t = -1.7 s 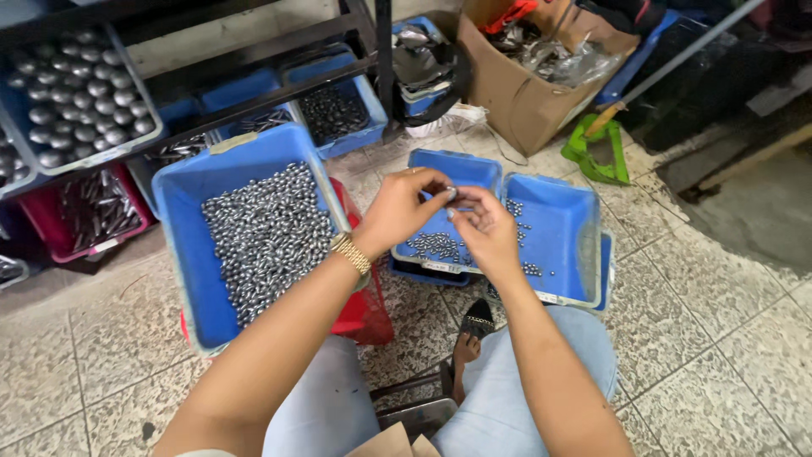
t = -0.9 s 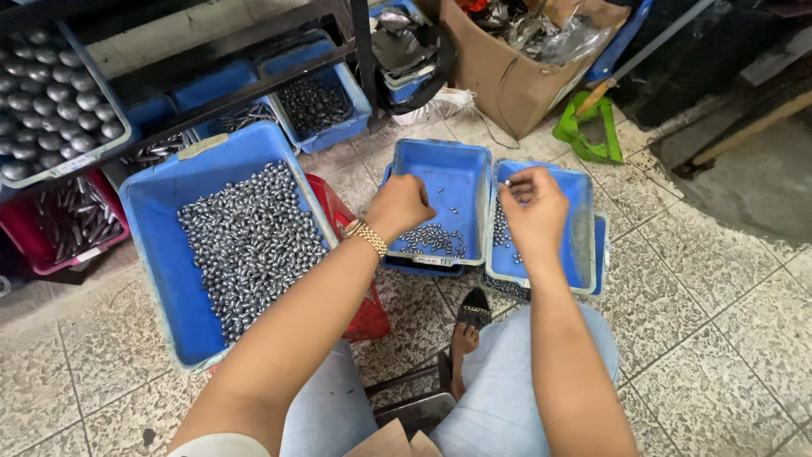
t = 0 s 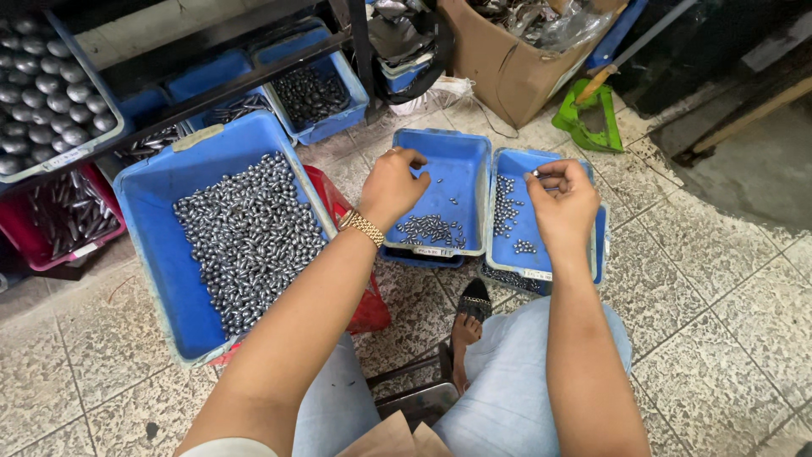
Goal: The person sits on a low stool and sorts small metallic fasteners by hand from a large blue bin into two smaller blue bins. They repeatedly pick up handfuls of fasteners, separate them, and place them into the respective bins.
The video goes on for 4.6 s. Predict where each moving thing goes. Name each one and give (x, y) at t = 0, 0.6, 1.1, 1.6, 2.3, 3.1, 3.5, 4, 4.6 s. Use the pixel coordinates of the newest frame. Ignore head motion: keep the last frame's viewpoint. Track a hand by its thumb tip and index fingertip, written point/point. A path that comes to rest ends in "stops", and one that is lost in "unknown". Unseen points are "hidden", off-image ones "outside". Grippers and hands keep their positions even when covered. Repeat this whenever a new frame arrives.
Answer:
small silver metal bead: (535, 174) (602, 182) (604, 202) (600, 199) hidden hidden hidden hidden hidden
left hand: (422, 175)/(423, 163) (425, 176)/(424, 168) (427, 180)/(426, 173) (428, 180)/(427, 175) (437, 176)/(443, 170) (259, 208)/(260, 201) (267, 231)/(266, 226) (256, 242)/(253, 236) (266, 251)/(263, 239)
right hand: (531, 179)/(541, 172) (599, 188)/(609, 175) (607, 215)/(603, 198) (605, 214)/(600, 197) (572, 196)/(569, 190) (479, 194)/(473, 185) (335, 243)/(319, 230) (260, 221)/(252, 223) (286, 237)/(275, 241)

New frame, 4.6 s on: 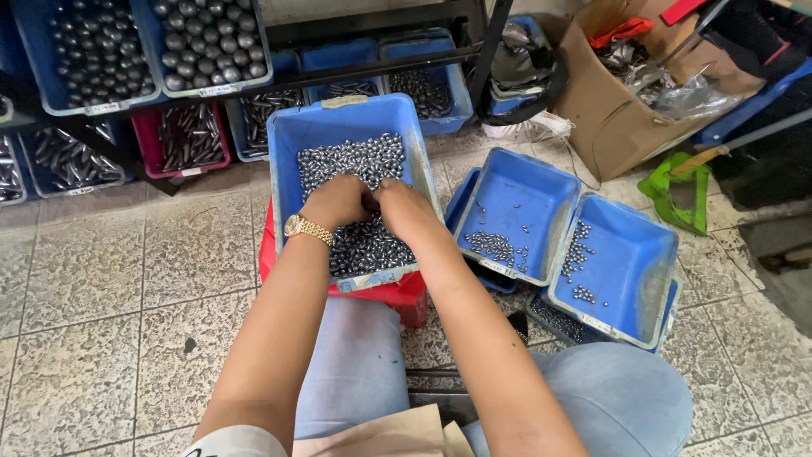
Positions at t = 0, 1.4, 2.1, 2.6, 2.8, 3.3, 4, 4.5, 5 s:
small silver metal bead: hidden hidden hidden (370, 184) (374, 178) (444, 168) (560, 193) (568, 216) (649, 248)
left hand: (369, 216)/(368, 205) (368, 191)/(367, 184) (362, 199)/(360, 190) (369, 191)/(360, 182) (373, 180)/(365, 173) (440, 171)/(441, 163) (555, 201)/(569, 181) (563, 220)/(578, 189) (550, 192)/(562, 178)
right hand: (393, 208)/(380, 210) (384, 195)/(375, 188) (379, 180)/(376, 172) (377, 183)/(378, 174) (381, 170)/(379, 164) (519, 190)/(518, 181) (580, 206)/(581, 200) (566, 214)/(576, 203) (669, 245)/(673, 234)

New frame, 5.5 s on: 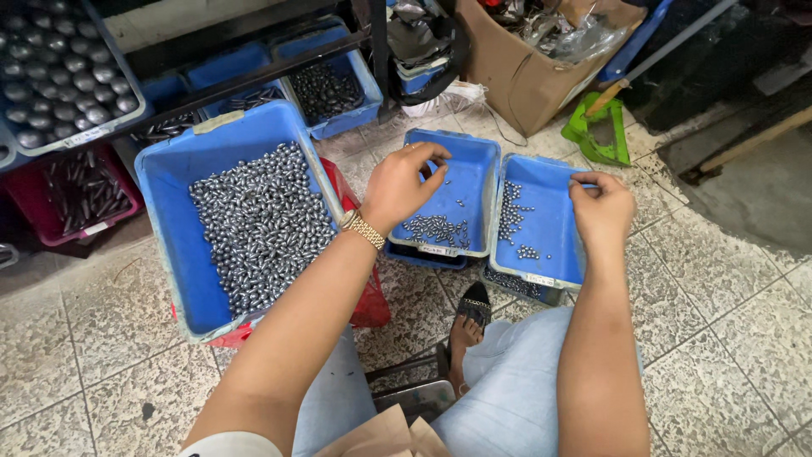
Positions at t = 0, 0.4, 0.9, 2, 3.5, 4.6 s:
left hand: (441, 170)/(448, 158) (404, 173)/(409, 160) (289, 224)/(292, 218) (267, 227)/(261, 221) (260, 211)/(262, 200) (273, 210)/(270, 200)
right hand: (575, 185)/(575, 177) (527, 188)/(522, 177) (338, 234)/(327, 226) (299, 225)/(302, 237) (273, 227)/(265, 221) (292, 202)/(285, 190)

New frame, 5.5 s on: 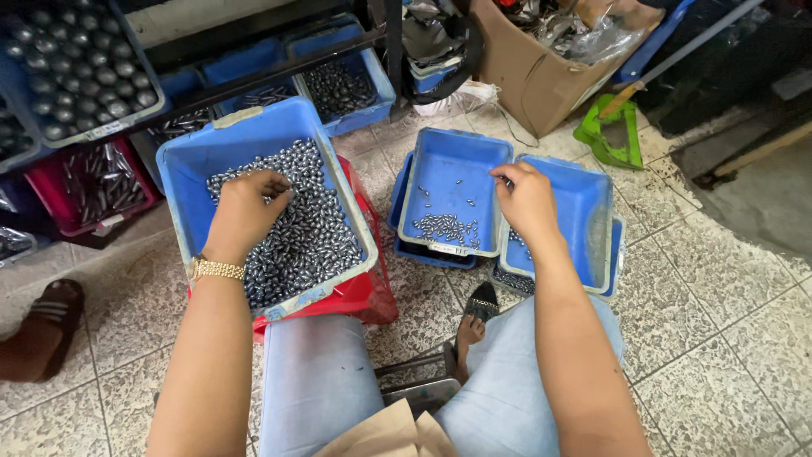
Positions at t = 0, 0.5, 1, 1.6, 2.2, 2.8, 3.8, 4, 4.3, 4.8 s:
small silver metal bead: (291, 188) (348, 178) (497, 184) (583, 191) hidden hidden hidden hidden hidden hidden
small silver metal bead: hidden hidden hidden hidden hidden (321, 229) (524, 191) (564, 183) (588, 189) (585, 188)
left hand: (290, 197)/(289, 186) (344, 185)/(349, 173) (494, 189)/(494, 170) (412, 176)/(415, 171) (382, 168)/(387, 159) (316, 239)/(311, 229) (522, 199)/(518, 186) (568, 183)/(557, 178) (592, 185)/(588, 183) (546, 182)/(549, 162)
right hand: (498, 182)/(492, 176) (497, 177)/(487, 166) (499, 193)/(497, 175) (584, 198)/(582, 185) (516, 191)/(512, 183) (498, 199)/(491, 193) (551, 196)/(543, 183) (571, 193)/(569, 176) (592, 191)/(588, 183) (585, 190)/(581, 185)

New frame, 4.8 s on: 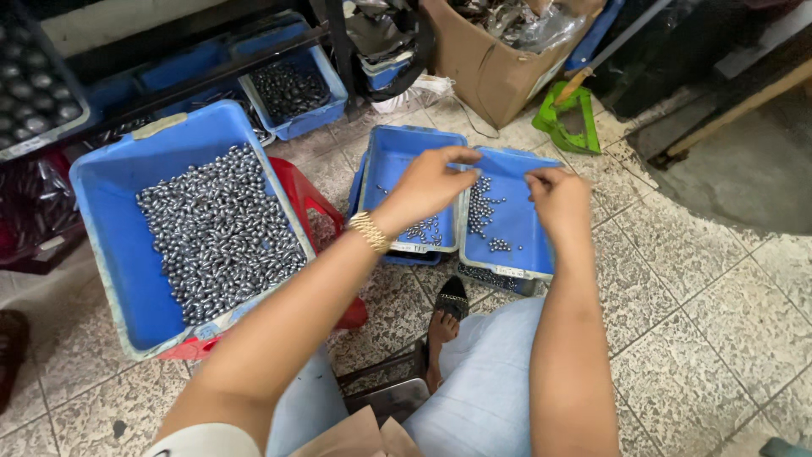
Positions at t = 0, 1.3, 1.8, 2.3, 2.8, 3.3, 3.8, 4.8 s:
left hand: (477, 175)/(481, 154) (268, 246)/(263, 236) (261, 249)/(253, 238) (257, 243)/(254, 234) (258, 241)/(256, 235) (225, 203)/(230, 190) (223, 202)/(229, 190) (224, 192)/(234, 198)
right hand: (527, 178)/(525, 174) (271, 234)/(266, 238) (261, 218)/(273, 228) (261, 224)/(268, 235) (260, 225)/(267, 235) (233, 202)/(224, 199) (225, 205)/(217, 194) (212, 203)/(226, 203)

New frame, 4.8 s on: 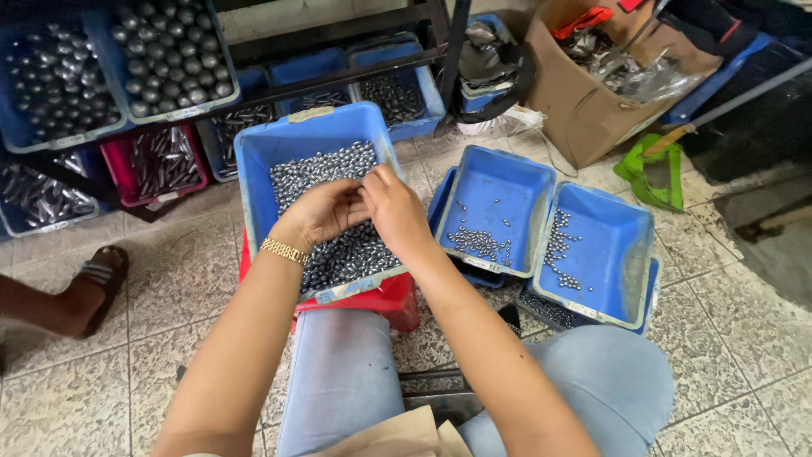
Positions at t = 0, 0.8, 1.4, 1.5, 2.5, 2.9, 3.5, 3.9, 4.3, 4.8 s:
small handful of silver metal beads: (359, 190) (516, 182) (519, 174) (527, 176) (645, 215) hidden hidden hidden hidden hidden
left hand: (361, 182)/(369, 188) (520, 182)/(518, 180) (522, 179)/(518, 166) (528, 184)/(523, 170) (517, 183)/(520, 178) (508, 167)/(515, 160) (367, 232)/(368, 228) (379, 245)/(375, 236) (374, 232)/(369, 229) (371, 228)/(368, 225)
right hand: (359, 189)/(368, 191) (519, 184)/(521, 183) (537, 189)/(540, 181) (531, 190)/(531, 168) (644, 219)/(642, 212) (627, 211)/(626, 202) (419, 225)/(408, 222) (389, 221)/(378, 223) (382, 225)/(387, 236) (373, 218)/(387, 234)

